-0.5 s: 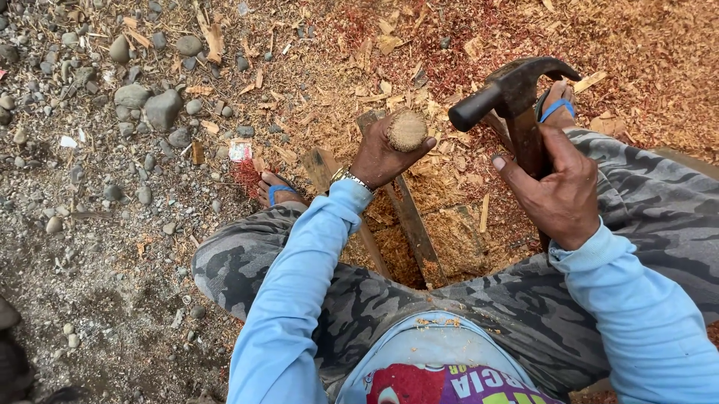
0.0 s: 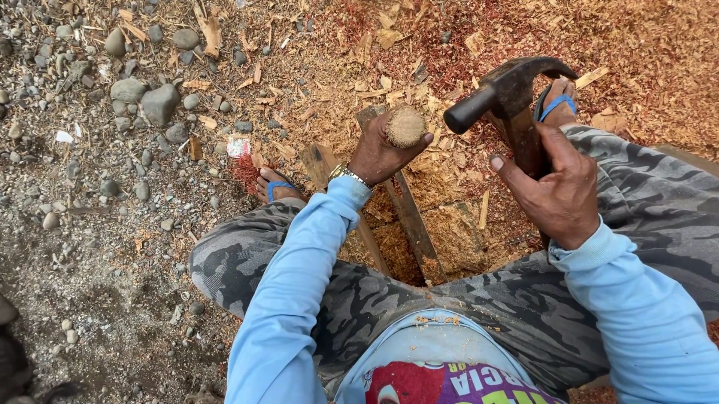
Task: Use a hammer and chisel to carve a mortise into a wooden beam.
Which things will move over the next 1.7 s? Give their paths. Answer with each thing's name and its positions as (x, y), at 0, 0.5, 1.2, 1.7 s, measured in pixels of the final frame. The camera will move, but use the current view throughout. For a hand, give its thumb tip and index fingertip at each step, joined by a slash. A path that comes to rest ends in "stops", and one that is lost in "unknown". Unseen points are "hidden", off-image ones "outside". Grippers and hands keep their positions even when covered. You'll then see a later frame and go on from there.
claw hammer with wooden handle: (515, 114) (493, 125) (443, 142) (427, 163)
wooden-handled chisel: (404, 128) (404, 131) (397, 129) (384, 138)
left hand: (433, 140)/(419, 130) (430, 149)/(423, 126) (428, 149)/(425, 117) (395, 146)/(402, 132)
right hand: (497, 161)/(518, 127) (481, 166)/(501, 128) (464, 179)/(462, 131) (458, 198)/(451, 141)

